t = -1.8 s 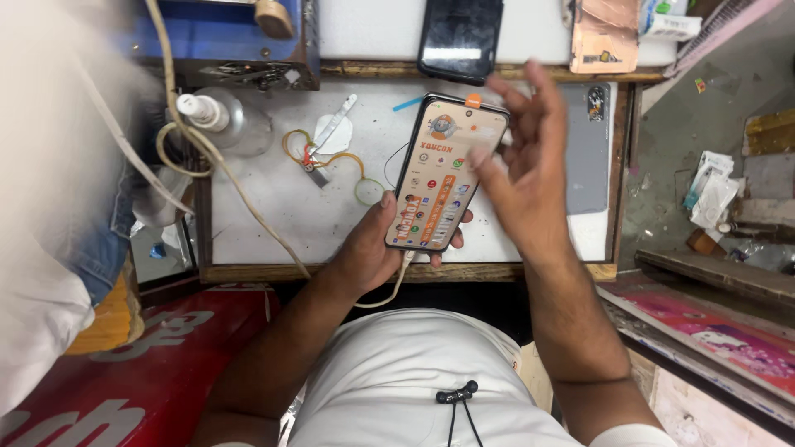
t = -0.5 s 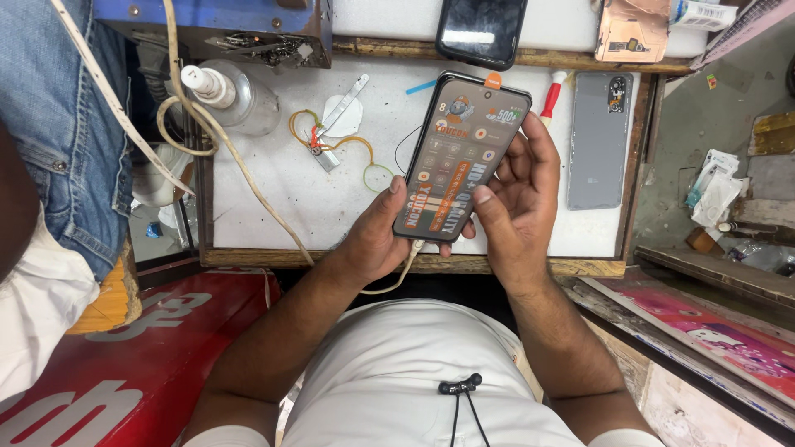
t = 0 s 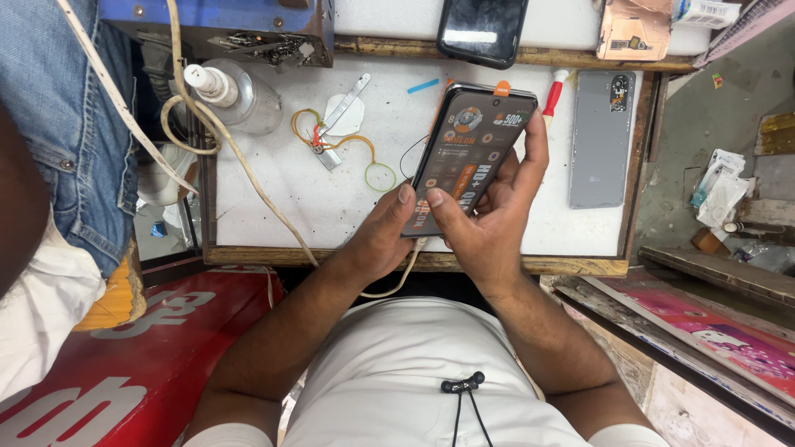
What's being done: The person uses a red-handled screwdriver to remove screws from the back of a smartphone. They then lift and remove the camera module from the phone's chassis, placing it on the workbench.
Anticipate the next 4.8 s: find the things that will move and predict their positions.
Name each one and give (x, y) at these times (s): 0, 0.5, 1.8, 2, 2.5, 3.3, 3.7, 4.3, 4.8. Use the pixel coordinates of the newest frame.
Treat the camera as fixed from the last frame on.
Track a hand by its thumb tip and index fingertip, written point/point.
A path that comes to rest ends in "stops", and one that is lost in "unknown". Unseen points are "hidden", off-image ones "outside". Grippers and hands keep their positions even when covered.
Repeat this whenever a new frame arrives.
smartphone with open back: (470, 161) (463, 158) (463, 154) (461, 158) (463, 151) (448, 153) (465, 153) (462, 169) (462, 169)
left hand: (404, 186)/(456, 188) (396, 182)/(459, 189) (399, 174)/(466, 176) (394, 175)/(468, 171) (392, 179)/(460, 166) (427, 202)/(410, 147) (460, 204)/(441, 142) (321, 149)/(305, 115) (372, 148)/(362, 125)
right hand: (439, 187)/(535, 120) (469, 191)/(533, 118) (459, 203)/(537, 128) (527, 220)/(555, 178) unknown

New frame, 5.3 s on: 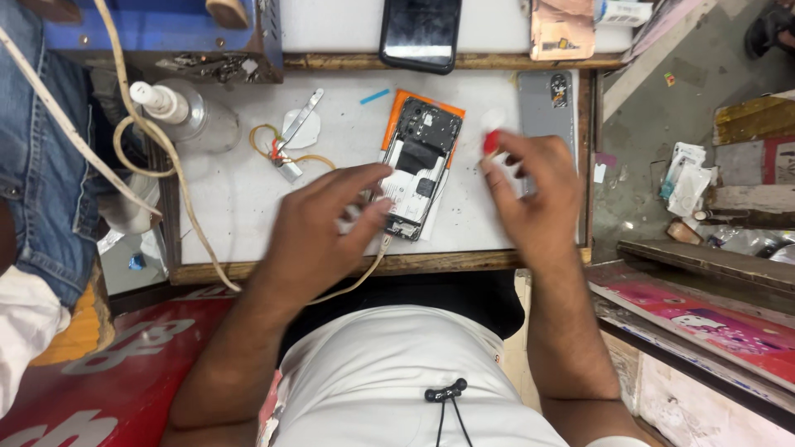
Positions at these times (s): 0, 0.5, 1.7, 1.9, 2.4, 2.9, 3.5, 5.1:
red-handled screwdriver: (496, 142) (365, 120) (426, 188) (415, 196) (405, 208) (424, 222) (397, 205) hidden
left hand: (391, 204)/(386, 166) (377, 122)/(351, 84) (434, 187)/(418, 156) (423, 193)/(407, 167) (413, 207)/(397, 183) (435, 219)/(426, 203) (404, 202)/(396, 184) (424, 206)/(428, 186)
right hand: (480, 161)/(495, 127) (459, 166)/(459, 148) (456, 209)/(461, 205) (454, 217)/(458, 212) (436, 226)/(442, 215) (434, 228)/(436, 221) (460, 216)/(463, 214) (411, 249)/(410, 230)

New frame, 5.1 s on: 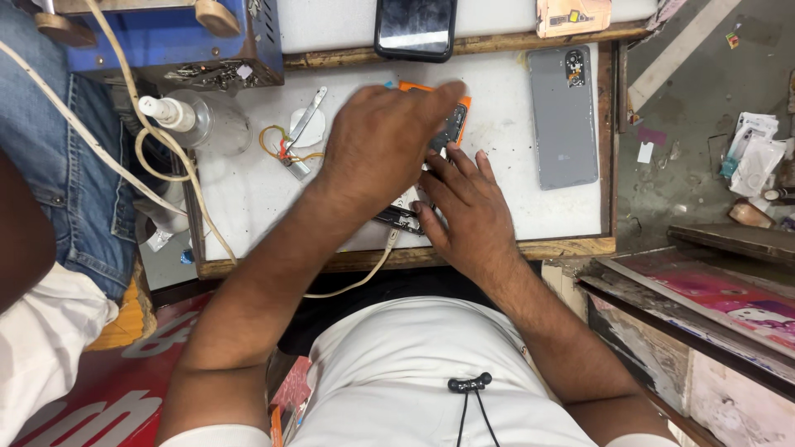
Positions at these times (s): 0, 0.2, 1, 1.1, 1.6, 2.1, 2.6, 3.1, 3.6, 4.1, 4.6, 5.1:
red-handled screwdriver: hidden hidden (436, 125) (433, 123) (414, 112) (403, 111) (404, 114) (406, 112) (414, 118) (420, 125) hidden hidden
black smartphone in a case: (415, 25) (415, 25) outside outside outside outside hidden hidden hidden hidden hidden hidden
left hand: (441, 126)/(449, 84) (434, 131)/(461, 85) (434, 125)/(442, 86) (428, 130)/(454, 86) (440, 119)/(418, 69) (429, 116)/(406, 73) (427, 112)/(398, 72) (432, 115)/(406, 74) (437, 121)/(411, 81) (442, 128)/(426, 89) (459, 150)/(475, 116) (449, 137)/(468, 97)
right hand: (420, 206)/(419, 174) (420, 209)/(421, 177) outside (468, 43)/(469, 21) (452, 133)/(448, 112) (457, 130)/(453, 114) (439, 143)/(443, 129) (465, 131)/(465, 123) (457, 153)/(455, 128) (487, 139)/(469, 125) (459, 151)/(459, 114) (453, 148)/(452, 118)

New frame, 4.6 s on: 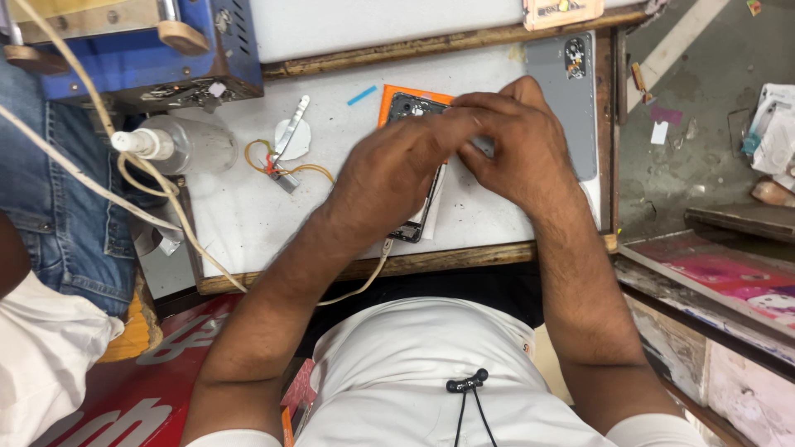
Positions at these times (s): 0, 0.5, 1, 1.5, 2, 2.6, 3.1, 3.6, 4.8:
left hand: (451, 154)/(464, 120) (440, 140)/(457, 98) (443, 138)/(452, 103) (454, 133)/(439, 98) (434, 122)/(415, 89) (430, 114)/(410, 79) (458, 131)/(473, 92) (457, 118)/(464, 93) (459, 126)/(480, 85)
right hand: (455, 150)/(453, 113) (449, 147)/(446, 116) (447, 151)/(444, 133) (451, 147)/(448, 137) (460, 136)/(445, 115) (478, 139)/(462, 120) (464, 143)/(463, 117) (456, 142)/(465, 114) (461, 141)/(457, 123)

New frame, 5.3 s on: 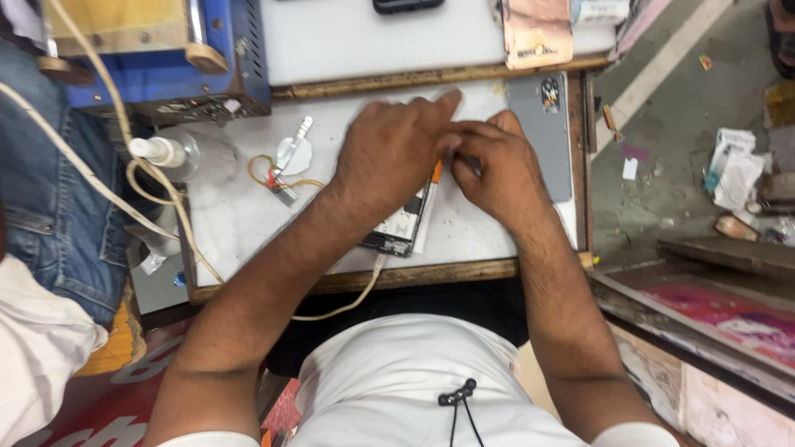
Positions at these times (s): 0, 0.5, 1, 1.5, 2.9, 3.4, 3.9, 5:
red-handled screwdriver: hidden (426, 130) (414, 131) (408, 119) hidden hidden hidden (433, 116)
left hand: (455, 143)/(458, 109) (448, 138)/(437, 96) (438, 138)/(424, 94) (432, 124)/(411, 83) (460, 127)/(474, 91) (459, 125)/(458, 82) (453, 122)/(452, 89) (449, 121)/(443, 72)
right hand: (458, 162)/(447, 145) (453, 163)/(444, 138) (458, 152)/(447, 135) (461, 156)/(457, 144) (440, 168)/(458, 139) (439, 169)/(454, 141) (456, 146)/(460, 128) (450, 150)/(453, 130)

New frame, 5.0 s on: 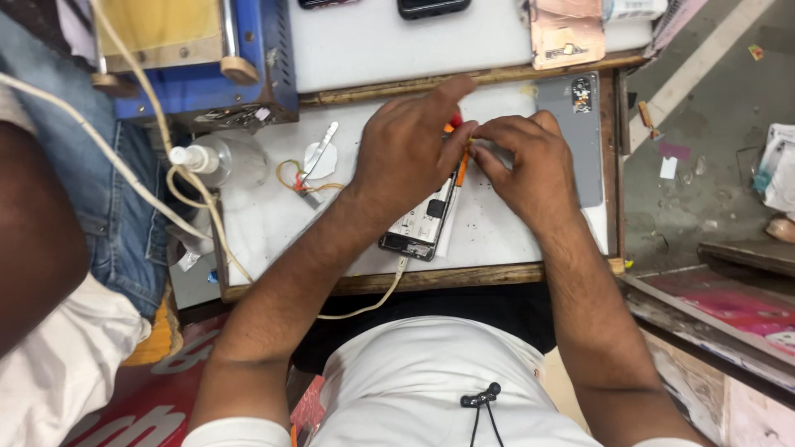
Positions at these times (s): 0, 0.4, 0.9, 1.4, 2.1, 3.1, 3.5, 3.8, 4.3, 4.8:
red-handled screwdriver: (456, 120) (447, 120) (447, 123) (450, 124) (454, 127) hidden hidden (448, 122) (406, 119) hidden
left hand: (472, 125)/(466, 76) (463, 126)/(454, 80) (464, 129)/(456, 84) (472, 134)/(498, 97) (469, 127)/(466, 87) (477, 135)/(497, 98) (473, 135)/(481, 96) (471, 129)/(458, 88) (427, 123)/(408, 87) (445, 140)/(461, 110)

